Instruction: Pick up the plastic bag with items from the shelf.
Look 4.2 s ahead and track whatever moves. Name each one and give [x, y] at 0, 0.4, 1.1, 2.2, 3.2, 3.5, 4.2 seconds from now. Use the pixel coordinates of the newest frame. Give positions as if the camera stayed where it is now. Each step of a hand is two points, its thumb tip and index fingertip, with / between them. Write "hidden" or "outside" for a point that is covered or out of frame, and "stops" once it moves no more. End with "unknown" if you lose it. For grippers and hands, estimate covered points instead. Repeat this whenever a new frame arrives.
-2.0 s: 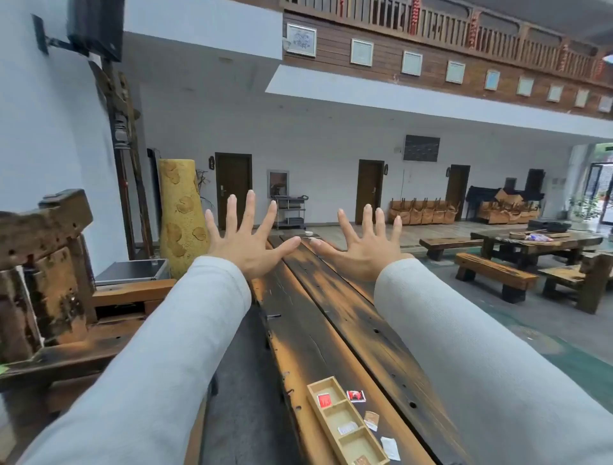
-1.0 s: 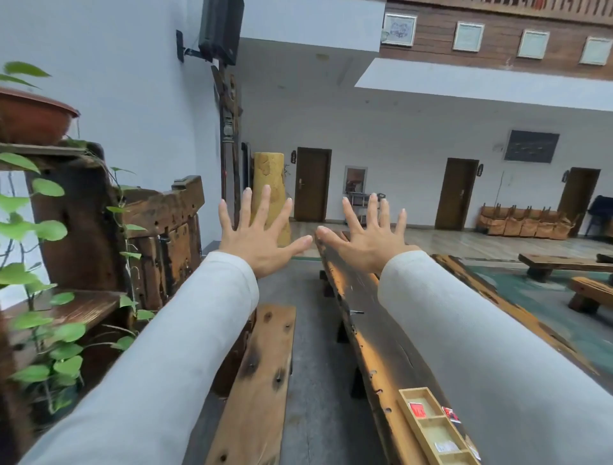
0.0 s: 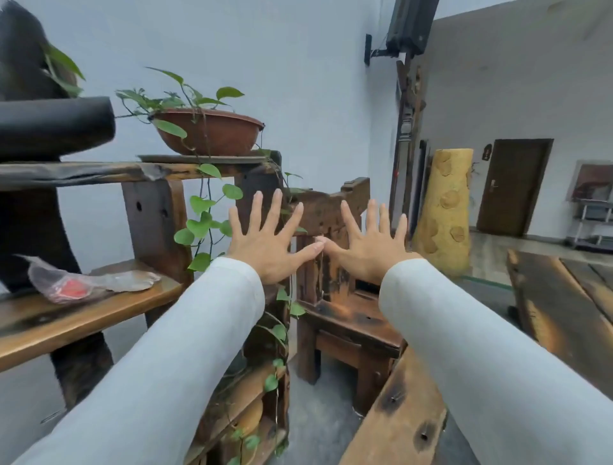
clear zip bag of white and brown packets: [125, 281] [125, 281] [125, 281] [103, 278] [78, 272] [38, 277] outside
left hand: [321, 242]/[302, 201] [229, 247]/[203, 211] [75, 290]/[36, 247] [57, 301]/[12, 274] [102, 295]/[87, 275] [72, 299]/[72, 289] outside
right hand: [319, 237]/[343, 200] [229, 248]/[250, 212] [115, 280]/[140, 238] [114, 307]/[108, 275] [82, 231]/[66, 236] [43, 223]/[27, 236] [37, 307]/[76, 262]

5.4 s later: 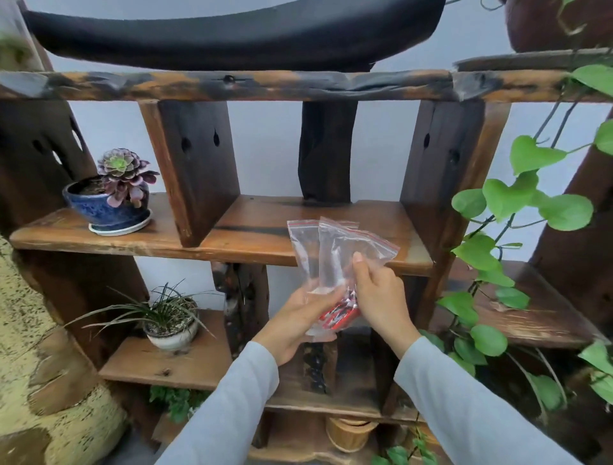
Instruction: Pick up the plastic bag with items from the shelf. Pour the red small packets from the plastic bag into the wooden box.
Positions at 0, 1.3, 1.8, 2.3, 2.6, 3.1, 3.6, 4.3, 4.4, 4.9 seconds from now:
clear zip bag of red packets: [350, 271] [326, 436] outside outside outside hidden hidden hidden hidden hidden
clear zip bag of white and brown packets: [306, 259] [296, 392] outside outside outside hidden hidden hidden hidden hidden
left hand: [349, 289]/[345, 279] outside/[330, 423] outside outside outside unknown
right hand: [357, 254]/[350, 284] outside/[326, 418] outside outside outside unknown

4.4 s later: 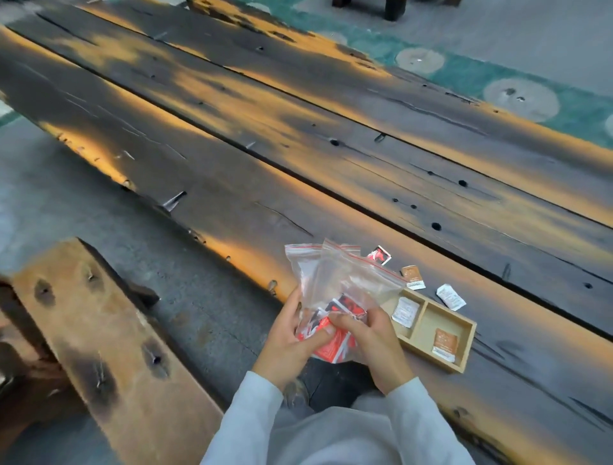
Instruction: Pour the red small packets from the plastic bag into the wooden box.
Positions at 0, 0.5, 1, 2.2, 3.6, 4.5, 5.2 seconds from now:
clear zip bag of red packets: [345, 297] [355, 272] [388, 244] [390, 224] [391, 214] [398, 220] [393, 226]
clear zip bag of white and brown packets: [305, 268] [318, 235] [355, 207] [316, 205] [322, 179] stops
left hand: [337, 327]/[322, 281] [343, 297]/[336, 256] [381, 265]/[364, 239] [318, 220]/[315, 213] [402, 190]/[393, 195] [382, 196]/[382, 200] [385, 204]/[380, 211]
right hand: [332, 318]/[338, 293] [352, 285]/[364, 260] [381, 257]/[383, 247] [383, 236]/[388, 230] [404, 211]/[406, 204] [435, 215]/[446, 215] [404, 220]/[406, 222]

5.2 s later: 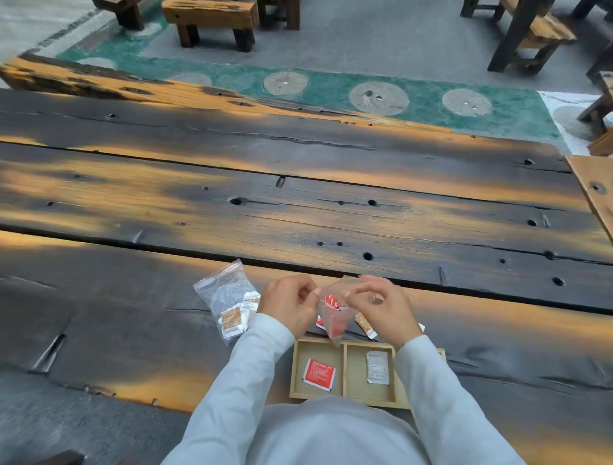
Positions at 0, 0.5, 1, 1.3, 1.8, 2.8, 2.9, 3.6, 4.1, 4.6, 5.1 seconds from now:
clear zip bag of red packets: [335, 309] [350, 307] [341, 326] [350, 348] [343, 360] [331, 364] [334, 365] [340, 362] [348, 362] [341, 358] [350, 337]
left hand: [318, 290]/[315, 299] [339, 277]/[335, 286] [299, 289]/[292, 297] [322, 341]/[319, 342] [312, 372]/[310, 359] [302, 368]/[304, 366] [302, 368]/[304, 366] [307, 364]/[308, 361] [311, 362]/[313, 358] [303, 357]/[306, 359] [311, 339]/[305, 334]
right hand: [343, 295]/[345, 294] [353, 292]/[325, 303] [373, 310]/[361, 313] [380, 330]/[369, 332] [380, 347]/[378, 345] [360, 350]/[353, 352] [364, 348]/[357, 350] [361, 346]/[356, 344] [366, 339]/[361, 339] [366, 336]/[363, 348] [387, 324]/[371, 324]

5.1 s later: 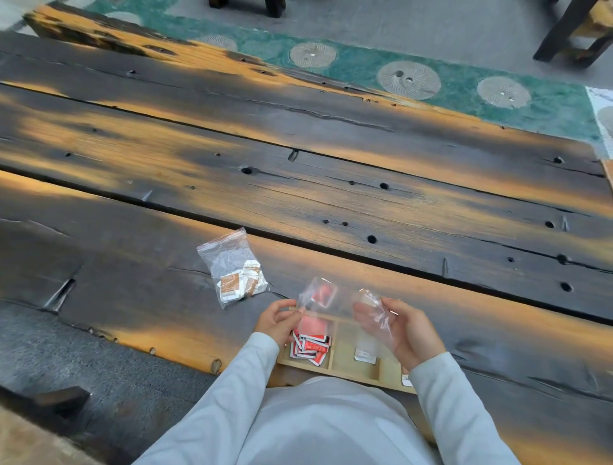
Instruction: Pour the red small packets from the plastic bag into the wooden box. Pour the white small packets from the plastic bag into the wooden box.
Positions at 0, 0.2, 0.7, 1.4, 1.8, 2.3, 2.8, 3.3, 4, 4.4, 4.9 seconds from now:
clear zip bag of red packets: [343, 314] [348, 307] [341, 284] [295, 219] stops
clear zip bag of white and brown packets: [233, 268] [233, 268] [233, 268] [233, 268] [232, 258] [229, 263] [315, 299] [354, 337] [395, 359] [389, 356] [383, 339]
left hand: [303, 310]/[298, 305] [312, 290]/[311, 284] [308, 262]/[305, 253] [294, 251]/[296, 254] [244, 261]/[215, 261] [242, 275]/[233, 275] [310, 311]/[310, 288] [352, 361]/[357, 339] [378, 376]/[387, 352] [374, 372]/[371, 345] [394, 330]/[378, 329]
right hand: [379, 304]/[363, 302] [390, 293]/[378, 289] [403, 294]/[399, 291] [413, 354]/[410, 350] [397, 333]/[392, 329] [386, 325]/[382, 322] [371, 289]/[365, 292] [380, 308]/[377, 306] [411, 342]/[401, 339] [416, 356]/[411, 342] [381, 339]/[388, 324]

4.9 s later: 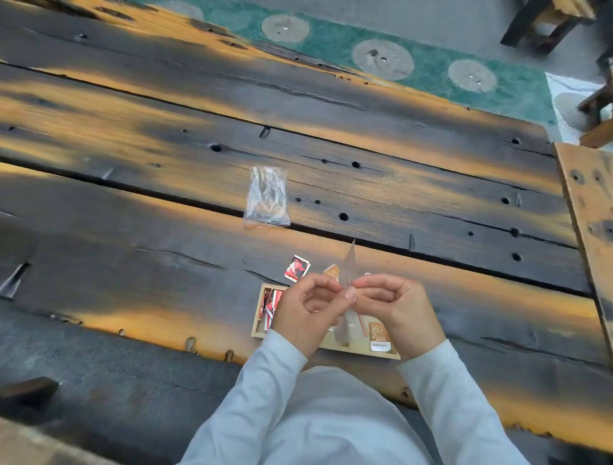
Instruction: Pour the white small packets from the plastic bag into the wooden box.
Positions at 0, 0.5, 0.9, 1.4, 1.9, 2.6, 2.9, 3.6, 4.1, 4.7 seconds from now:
clear zip bag of white and brown packets: [347, 302] [317, 316] [283, 320] [286, 328] [347, 341] [429, 352] [426, 330] [433, 330] [421, 325] [422, 321]
left hand: [357, 294]/[343, 294] [308, 306]/[316, 310] [286, 320]/[282, 303] [291, 326]/[275, 303] [354, 320]/[339, 316] [423, 329]/[414, 317] [403, 306]/[416, 302] [420, 302]/[422, 290] [426, 306]/[409, 307] [388, 292]/[382, 306]
right hand: [346, 303]/[352, 289] [312, 330]/[325, 315] [286, 341]/[285, 328] [283, 339]/[300, 314] [360, 334]/[359, 319] [433, 339]/[426, 325] [420, 319]/[428, 300] [424, 319]/[419, 308] [421, 312]/[419, 319] [449, 310]/[451, 320]

